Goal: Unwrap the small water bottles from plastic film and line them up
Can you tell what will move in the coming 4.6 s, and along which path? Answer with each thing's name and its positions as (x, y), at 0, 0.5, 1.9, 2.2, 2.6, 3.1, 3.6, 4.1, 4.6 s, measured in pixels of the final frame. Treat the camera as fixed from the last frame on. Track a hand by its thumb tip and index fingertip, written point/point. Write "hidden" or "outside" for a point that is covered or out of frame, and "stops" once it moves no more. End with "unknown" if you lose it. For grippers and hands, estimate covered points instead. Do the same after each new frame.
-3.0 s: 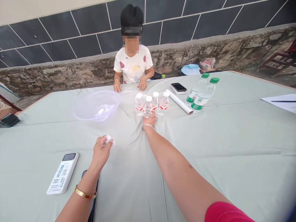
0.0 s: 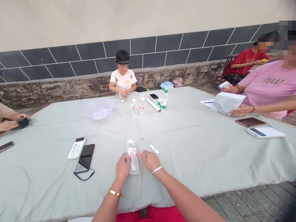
small red-label water bottle: (133, 157) (131, 156) (127, 158) (127, 160) (127, 161) (123, 159) (124, 163) (119, 164) (122, 164)
piece of clear plastic film: (133, 158) (131, 158) (127, 160) (128, 162) (127, 165) (126, 168) (127, 173) (131, 176) (132, 167)
white utility knife: (151, 146) (140, 143) (155, 150) stops
left hand: (128, 155)/(126, 153) (128, 155)/(127, 156) (124, 156)/(124, 156) (125, 156)/(122, 153) (125, 157)/(125, 155) (120, 157)/(122, 156) (130, 160)/(118, 149) (123, 163)/(111, 155) (119, 163)/(115, 155)
right hand: (141, 151)/(142, 155) (145, 144)/(143, 148) (134, 172)/(136, 177) (135, 180)/(138, 187) (138, 171)/(142, 181) (138, 175)/(140, 179) (140, 176)/(140, 181) (140, 161)/(137, 154) (143, 151)/(141, 147)

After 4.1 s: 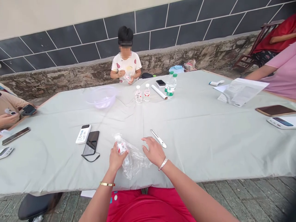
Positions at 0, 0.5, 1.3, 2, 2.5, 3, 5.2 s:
small red-label water bottle: (123, 150) (126, 151) (121, 150) (125, 147) (145, 120) (141, 121) hidden
piece of clear plastic film: (135, 161) (136, 154) (134, 148) (132, 149) (125, 148) (121, 157) (125, 148)
left hand: (127, 150)/(116, 142) (123, 149)/(119, 142) (110, 151)/(110, 153) (115, 151)/(114, 146) (109, 158)/(111, 155) (116, 153)/(115, 155) (124, 150)/(126, 147)
right hand: (143, 148)/(141, 141) (147, 139)/(145, 135) (120, 152)/(122, 142) (122, 150)/(128, 134) (141, 126)/(148, 114) (123, 162)/(121, 152) unknown

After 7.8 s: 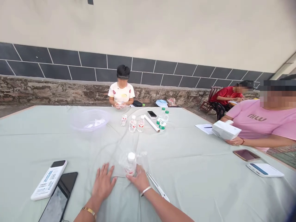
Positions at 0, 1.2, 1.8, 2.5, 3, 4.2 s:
small red-label water bottle: hidden (123, 197) (120, 195) (117, 201) hidden (112, 206)
piece of clear plastic film: hidden (124, 198) (121, 191) (123, 200) (133, 210) (129, 197)
white utility knife: (158, 187) (150, 174) (158, 187) (163, 189) stops
left hand: (114, 176)/(113, 166) (125, 200)/(123, 190) (119, 195)/(119, 188) (116, 197)/(115, 191) unknown

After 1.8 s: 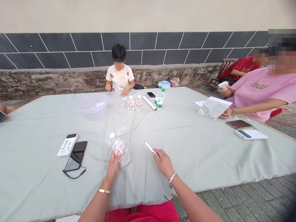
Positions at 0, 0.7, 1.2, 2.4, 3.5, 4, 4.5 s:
small red-label water bottle: (119, 149) (117, 152) hidden (114, 156) (139, 138) stops
piece of clear plastic film: (119, 146) (120, 150) (129, 157) (126, 151) (112, 147) (100, 165) (109, 165)
right hand: (154, 154)/(151, 153) (136, 151)/(137, 155) (140, 158)/(142, 164) (111, 161)/(117, 149) (134, 143)/(140, 134) (136, 143)/(144, 133) (115, 181)/(112, 182)

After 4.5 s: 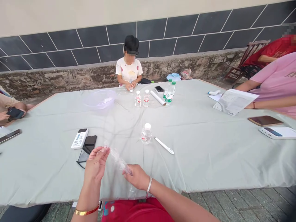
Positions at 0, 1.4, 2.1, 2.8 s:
small red-label water bottle: (146, 134) (141, 124) (132, 101) (131, 101)
piece of clear plastic film: (118, 160) (119, 148) (109, 115) hidden
left hand: (106, 149)/(103, 149) (121, 147)/(118, 146) (109, 115)/(108, 115) unknown
right hand: (124, 175)/(121, 175) (139, 131)/(142, 128) (131, 110)/(136, 107) (127, 131)/(126, 128)

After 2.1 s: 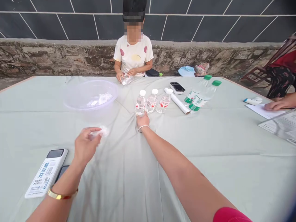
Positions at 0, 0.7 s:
right hand: (138, 116)/(144, 111) (131, 157)/(128, 148)

